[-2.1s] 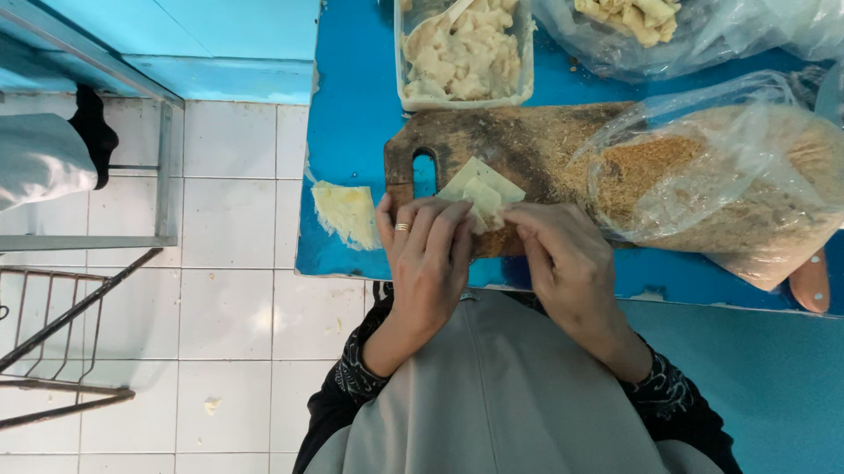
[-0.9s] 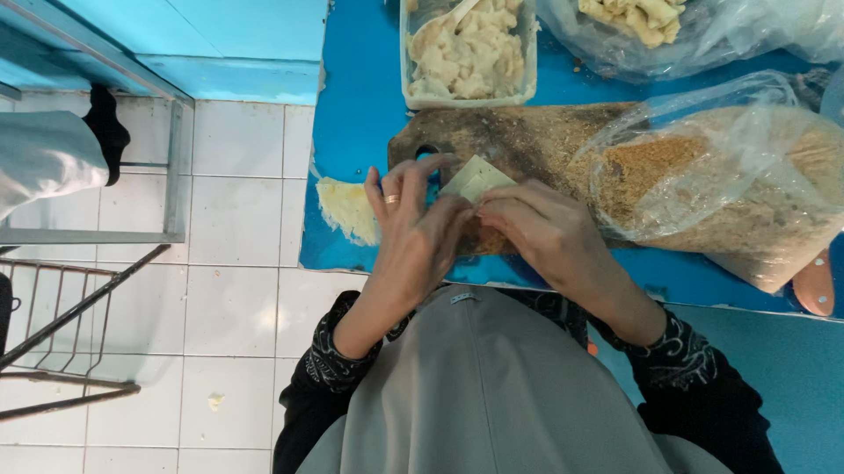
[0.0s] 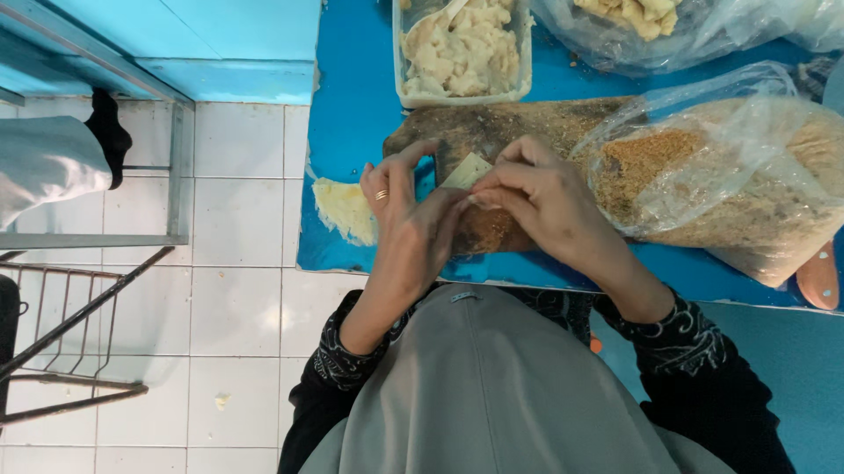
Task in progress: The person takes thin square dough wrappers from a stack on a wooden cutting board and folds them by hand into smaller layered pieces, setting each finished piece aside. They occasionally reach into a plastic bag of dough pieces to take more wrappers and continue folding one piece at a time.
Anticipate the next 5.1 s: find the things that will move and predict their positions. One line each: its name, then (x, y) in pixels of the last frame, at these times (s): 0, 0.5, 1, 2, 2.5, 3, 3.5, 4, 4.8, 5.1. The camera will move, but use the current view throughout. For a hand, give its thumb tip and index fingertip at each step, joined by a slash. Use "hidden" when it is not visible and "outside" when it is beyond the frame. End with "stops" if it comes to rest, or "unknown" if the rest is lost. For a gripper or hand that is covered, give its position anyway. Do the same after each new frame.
thin pale dough wrapper: (471, 198) (464, 188) (475, 193) (475, 175) (476, 162) (512, 133) hidden hidden hidden hidden
thin pale dough wrapper: (467, 170) (467, 170) (467, 170) (467, 170) (467, 170) (467, 170) (467, 170) (467, 170) (491, 192) (487, 190)
left hand: (466, 205)/(459, 193) (459, 216)/(459, 168) (465, 201)/(465, 188) (463, 185)/(454, 159) (437, 169)/(428, 160) (453, 196)/(440, 193) (445, 197)/(431, 195) (441, 195)/(426, 191) (460, 192)/(463, 178) (468, 188)/(471, 163)
right hand: (483, 197)/(479, 187) (487, 209)/(475, 191) (488, 195)/(482, 181) (482, 179)/(492, 171) (481, 136)/(495, 123) (520, 142)/(520, 123) (611, 176)/(606, 150) (615, 192)/(620, 177) (518, 199)/(532, 186) (509, 191)/(520, 179)

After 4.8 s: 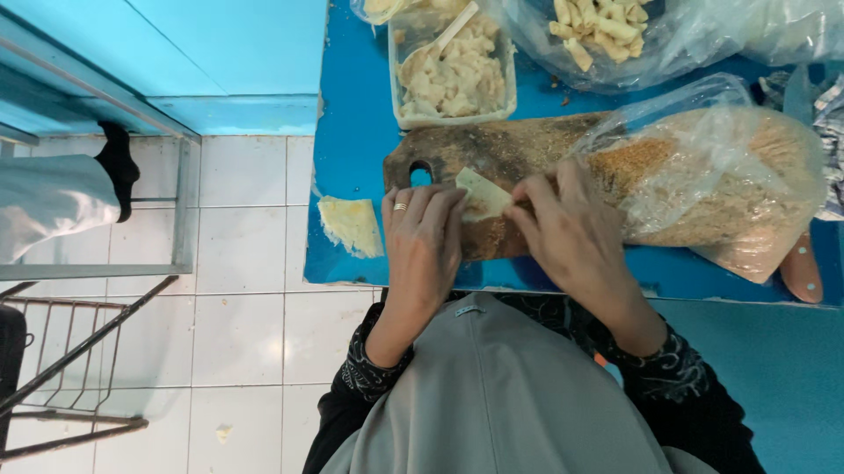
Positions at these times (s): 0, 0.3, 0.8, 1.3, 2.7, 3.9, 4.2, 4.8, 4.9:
thin pale dough wrapper: (483, 195) (480, 194) (470, 186) (471, 183) (466, 193) (463, 174) (502, 179) hidden hidden
left hand: (457, 206)/(459, 193) (464, 202)/(465, 178) (460, 222)/(459, 205) (461, 206)/(454, 195) (461, 212)/(456, 203) (401, 213)/(389, 184) (428, 226)/(414, 193) (355, 223)/(335, 214) (354, 221)/(339, 215)
right hand: (512, 210)/(524, 198) (502, 204)/(512, 192) (486, 211)/(483, 196) (481, 207)/(485, 193) (473, 209)/(478, 198) (468, 182)/(478, 168) (503, 177)/(502, 163) (499, 228)/(491, 196) (482, 236)/(473, 201)

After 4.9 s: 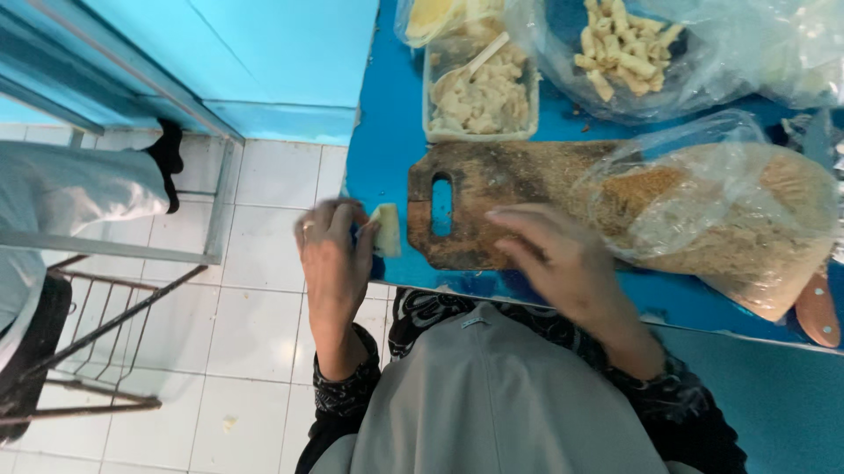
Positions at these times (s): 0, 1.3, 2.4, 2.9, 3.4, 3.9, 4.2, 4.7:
ragged-edged dough wrapper: (385, 230) (485, 230) (434, 237) (505, 227) (512, 225) stops
thin pale dough wrapper: hidden (493, 225) (499, 210) (502, 199) stops
left hand: (376, 225)/(362, 218) (469, 232)/(478, 221) (418, 234)/(411, 222) (482, 235)/(475, 220) (490, 250)/(494, 221) stops
right hand: (495, 249)/(490, 214) (495, 252)/(513, 217) (525, 228)/(530, 192) (516, 227)/(529, 186) (562, 176)/(539, 139) (543, 149)/(534, 131) (549, 139)/(538, 125) (553, 133)/(534, 134)

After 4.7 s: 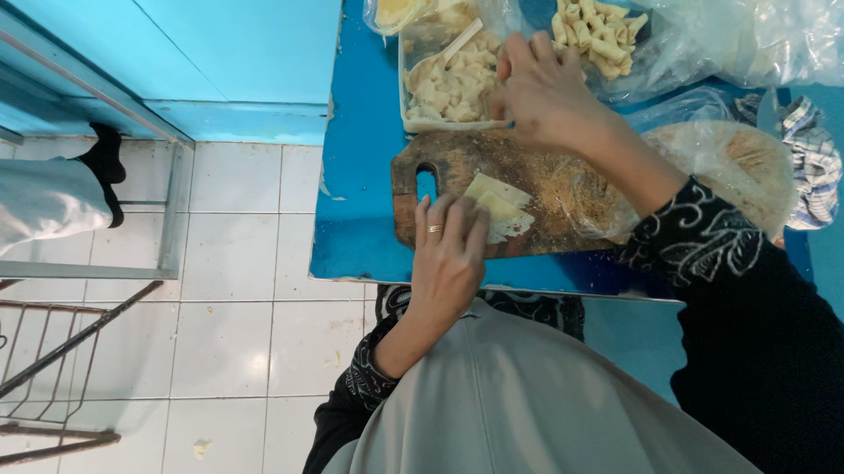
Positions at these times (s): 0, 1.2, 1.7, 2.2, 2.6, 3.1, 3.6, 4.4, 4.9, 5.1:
left hand: (475, 241)/(481, 209) (466, 244)/(476, 211) (440, 237)/(443, 211) (457, 235)/(451, 232) (456, 238)/(448, 228) (472, 237)/(470, 228) (475, 241)/(482, 221) (471, 226)/(477, 217) stops
right hand: (524, 121)/(506, 123) (552, 202)/(497, 183) (621, 205)/(595, 169) (582, 198)/(596, 179) (506, 235)/(497, 217) (532, 235)/(519, 219) (505, 234)/(499, 215) (488, 225)/(498, 211) (494, 230)/(494, 218) (494, 213)/(494, 210)

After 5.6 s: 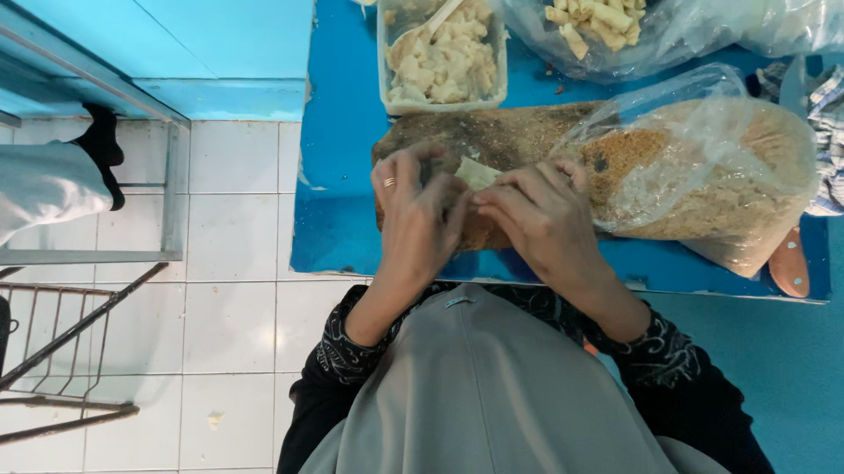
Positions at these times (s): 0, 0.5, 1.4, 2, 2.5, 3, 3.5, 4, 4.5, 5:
ragged-edged dough wrapper: (473, 194) (476, 192) (476, 165) hidden hidden hidden hidden hidden hidden hidden
left hand: (465, 198)/(459, 187) (468, 202)/(467, 193) (462, 200)/(458, 156) (443, 200)/(436, 188) (440, 207)/(434, 202) (445, 209)/(436, 199) (463, 204)/(463, 191) (469, 205)/(472, 172) (473, 197)/(472, 182) (475, 198)/(471, 191)
right hand: (483, 210)/(485, 199) (483, 200)/(489, 190) (482, 172)/(492, 155) (618, 139)/(618, 128) (609, 186)/(599, 164) (491, 209)/(471, 181) (526, 206)/(505, 181) (523, 203)/(505, 183) (507, 189)/(518, 178) (502, 196)/(498, 178)

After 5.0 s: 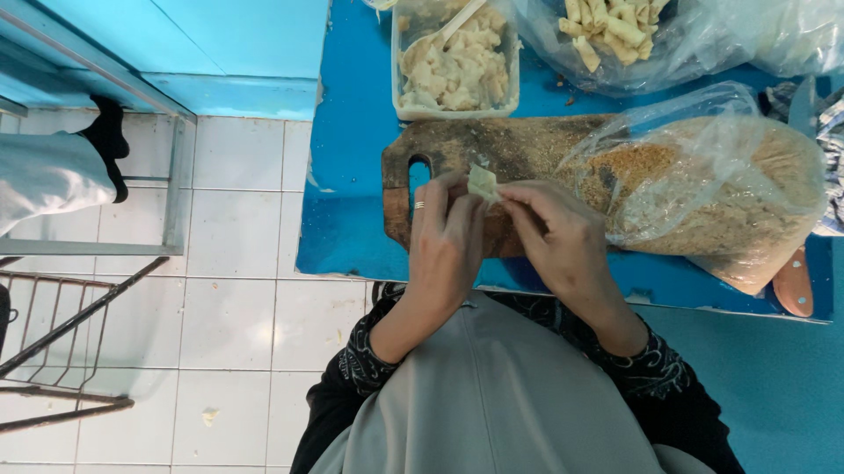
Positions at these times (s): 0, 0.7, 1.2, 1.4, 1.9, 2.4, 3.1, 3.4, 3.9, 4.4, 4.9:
thin pale dough wrapper: (484, 186) (475, 177) (476, 176) (474, 176) (477, 172) (477, 171) (475, 159) (469, 163) (466, 194) stops
left hand: (481, 205)/(478, 198) (473, 198)/(467, 190) (468, 200)/(467, 190) (469, 187)/(468, 175) (470, 188)/(465, 179) (460, 190)/(465, 170) (391, 185)/(376, 157) (437, 189)/(430, 162) (450, 200)/(451, 184) (452, 208)/(453, 200) (454, 200)/(448, 196)
right hand: (509, 204)/(505, 186) (486, 194)/(489, 185) (491, 203)/(487, 190) (491, 191)/(485, 182) (489, 195)/(486, 179) (488, 180)/(493, 172) (485, 141)/(498, 124) (477, 171)/(478, 149) (471, 213)/(467, 190) (478, 171)/(481, 157) (474, 203)/(483, 191)

